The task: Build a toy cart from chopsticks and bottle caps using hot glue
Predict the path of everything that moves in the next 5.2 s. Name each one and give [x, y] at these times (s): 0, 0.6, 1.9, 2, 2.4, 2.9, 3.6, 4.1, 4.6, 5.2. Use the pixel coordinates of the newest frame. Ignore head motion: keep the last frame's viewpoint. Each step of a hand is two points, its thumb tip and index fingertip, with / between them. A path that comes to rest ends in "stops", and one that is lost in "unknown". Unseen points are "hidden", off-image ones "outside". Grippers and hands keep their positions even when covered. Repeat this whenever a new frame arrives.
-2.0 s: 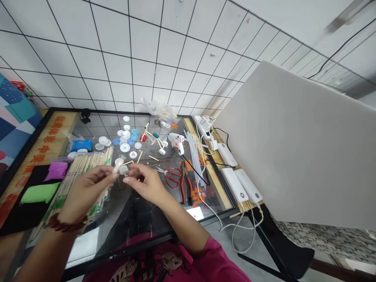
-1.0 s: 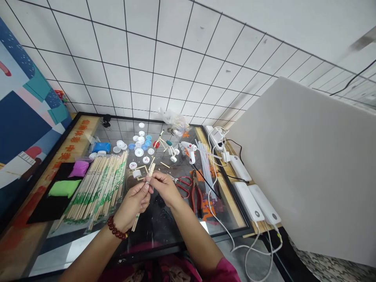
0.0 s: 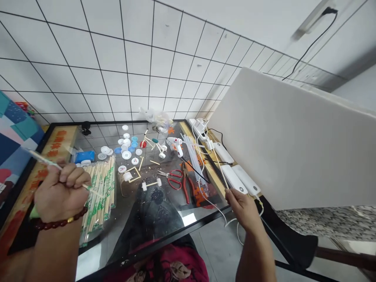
red-handled pliers: [187, 183] [187, 183] [187, 183] [187, 183] [187, 183] [184, 178] [160, 169] [159, 163] stops
clear and green chopstick wrapper: [62, 169] [146, 194] [173, 208] [226, 170] [224, 171] [219, 173] stops
wooden chopstick: [224, 177] [149, 200] [160, 185] [150, 187] [120, 191] [131, 191] [140, 205] [146, 207] stops
wooden chopstick: [65, 171] [146, 186] [161, 186] [151, 187] [122, 191] [133, 191] [141, 205] [147, 207] stops
left hand: [55, 163]/[67, 162] [142, 177]/[145, 183] [164, 202]/[168, 206] unknown
right hand: [223, 190]/[226, 203] [159, 202]/[165, 217] [186, 185]/[180, 186] [218, 169]/[214, 171] [215, 170]/[218, 171] [188, 191]/[189, 191] [159, 191]/[157, 186] [156, 182]/[157, 185] stops

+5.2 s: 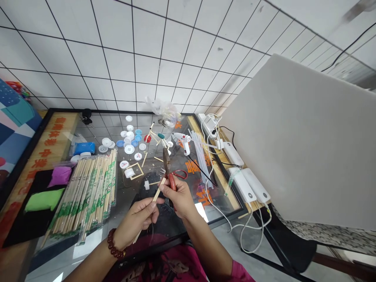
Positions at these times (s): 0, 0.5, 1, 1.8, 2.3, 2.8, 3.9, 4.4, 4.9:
red-handled pliers: [169, 172] [172, 168] [184, 175] [174, 182] [172, 203] [161, 208] [163, 212] stops
wooden chopstick: [149, 210] [151, 207] [137, 206] [151, 226] [134, 208] [131, 209] [135, 206] [133, 209] [132, 209]
wooden chopstick: [150, 211] [152, 208] [139, 206] [157, 218] [139, 198] [137, 197] [142, 195] stops
left hand: [159, 201]/[165, 204] [156, 199]/[163, 199] [143, 196]/[147, 200] [160, 207]/[164, 213] [143, 194]/[146, 196] [142, 194]/[143, 198] [145, 197]/[144, 205] [146, 197]/[146, 199] [146, 197]/[144, 205]
right hand: [160, 186]/[161, 189] [161, 182]/[162, 183] [173, 189]/[171, 188] [163, 194]/[165, 195] [168, 219]/[162, 212] [160, 232]/[154, 220] [162, 235]/[164, 233] [163, 231]/[168, 232] [165, 228]/[167, 230]

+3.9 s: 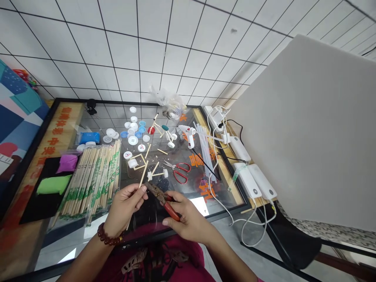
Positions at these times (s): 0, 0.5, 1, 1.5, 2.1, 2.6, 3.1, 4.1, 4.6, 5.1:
red-handled pliers: [164, 202] [165, 199] [165, 200] [169, 190] [176, 200] [173, 203] [170, 202] [189, 187] [183, 195] [177, 195]
wooden chopstick: [137, 195] [135, 198] [135, 198] [142, 192] [133, 119] [142, 118] [143, 114] [162, 170] [155, 185] [149, 185]
wooden chopstick: [145, 185] [145, 186] [144, 187] [150, 179] [155, 135] [159, 132] [158, 130] [173, 163] [169, 175] [162, 177]
left hand: [147, 187]/[147, 194] [148, 187]/[148, 189] [148, 187]/[146, 194] [153, 179]/[149, 188] [153, 134]/[156, 134] [159, 131]/[160, 131] [156, 127]/[160, 129] [178, 164]/[171, 170] [173, 176]/[164, 185] [168, 175]/[156, 186]
right hand: [163, 223]/[165, 221] [164, 219]/[169, 220] [166, 217]/[168, 219] [170, 208]/[170, 209] [179, 214]/[180, 214] [178, 210]/[176, 209] [173, 208]/[173, 198] [189, 206]/[185, 199] [180, 216]/[178, 207] [179, 208]/[180, 208]

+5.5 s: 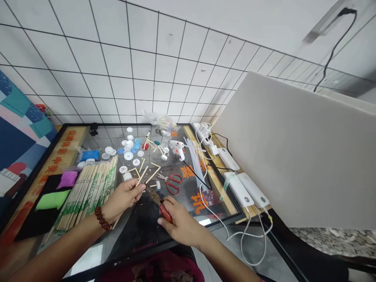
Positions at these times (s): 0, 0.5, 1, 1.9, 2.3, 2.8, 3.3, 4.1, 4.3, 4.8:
red-handled pliers: [159, 204] [159, 202] [160, 201] [151, 183] [147, 179] [146, 212] [157, 219] [163, 183] [151, 178] [171, 181]
wooden chopstick: [131, 196] [131, 198] [131, 193] [120, 192] [113, 198] [105, 204] [119, 211] [129, 200] [129, 201] [126, 204]
wooden chopstick: [143, 186] [141, 188] [140, 185] [136, 173] [122, 188] [122, 200] [122, 211] [131, 207] [130, 208] [129, 199]
short chopstick piece: hidden hidden hidden hidden hidden hidden [137, 200] [135, 198] [135, 199] [130, 196]
left hand: [149, 184]/[139, 193] [148, 182]/[145, 193] [148, 180]/[143, 192] [140, 170]/[136, 179] [130, 181]/[125, 186] [122, 199]/[118, 205] [134, 190]/[136, 193] [142, 193]/[140, 190] [144, 195]/[141, 191] [136, 187]/[134, 188]
right hand: [160, 221]/[164, 219] [162, 214]/[161, 213] [160, 216]/[163, 214] [160, 197]/[156, 193] [158, 194]/[153, 191] [145, 246]/[151, 232] [165, 242]/[162, 240] [156, 203]/[158, 196] [141, 192]/[144, 187] [153, 191]/[153, 189]

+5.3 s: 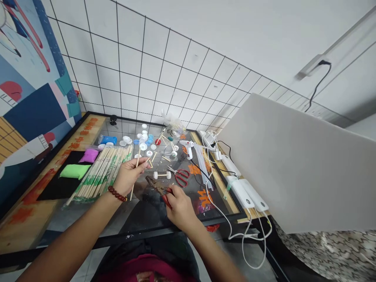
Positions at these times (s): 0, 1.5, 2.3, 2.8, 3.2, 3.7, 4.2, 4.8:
red-handled pliers: [163, 193] [164, 183] [156, 184] [156, 196] [194, 204] [180, 193] [177, 193] [175, 193]
wooden chopstick: [135, 172] [130, 178] [136, 176] [126, 171] [134, 179] [136, 198] stops
wooden chopstick: [145, 162] [144, 167] [143, 165] [126, 156] [142, 162] [155, 176] [156, 177] [156, 179]
short chopstick piece: [146, 162] [146, 167] [159, 181] [168, 191] stops
left hand: [152, 164]/[149, 159] [150, 166]/[153, 167] [149, 165]/[146, 162] [131, 151]/[132, 153] [146, 163]/[148, 157] [159, 178]/[161, 175] [162, 178]/[162, 179] [162, 179]/[161, 180]
right hand: [166, 199]/[163, 201] [160, 199]/[157, 193] [149, 197]/[153, 202] [150, 211]/[151, 215] [194, 220]/[197, 225] [174, 209]/[172, 202] [173, 211]/[169, 203] [169, 209]/[168, 204]

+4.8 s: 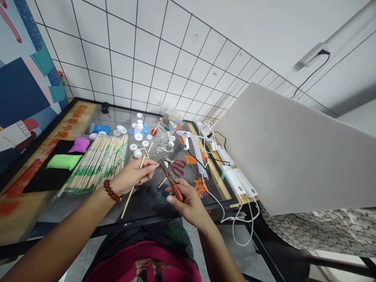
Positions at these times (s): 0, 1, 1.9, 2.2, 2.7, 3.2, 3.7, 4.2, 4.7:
red-handled pliers: [172, 182] [163, 165] [206, 165] [207, 174] [195, 176] [184, 173] [181, 169] [177, 167] [184, 166]
wooden chopstick: [133, 187] [136, 186] [150, 181] [153, 179] [160, 191] [161, 194] [157, 194] [159, 197] [154, 159]
wooden chopstick: [153, 168] [146, 170] [188, 159] [191, 165] [180, 166] [167, 164] [164, 162] [164, 166] [168, 183]
short chopstick piece: [163, 183] [163, 183] [163, 183] [174, 176] [184, 168] [175, 162] [168, 162] [169, 167] [179, 189]
left hand: [159, 168]/[158, 169] [144, 155]/[142, 152] [165, 180]/[160, 183] [164, 179]/[164, 182] [180, 170]/[170, 167] [174, 164]/[168, 162] [169, 164]/[167, 162] [172, 168]/[168, 166] [170, 171]/[163, 175]
right hand: [167, 197]/[165, 193] [154, 178]/[153, 178] [195, 171]/[193, 173] [198, 177]/[195, 178] [187, 179]/[184, 182] [174, 177]/[172, 180] [170, 174]/[169, 178] [167, 174]/[166, 177] [182, 185]/[184, 188]

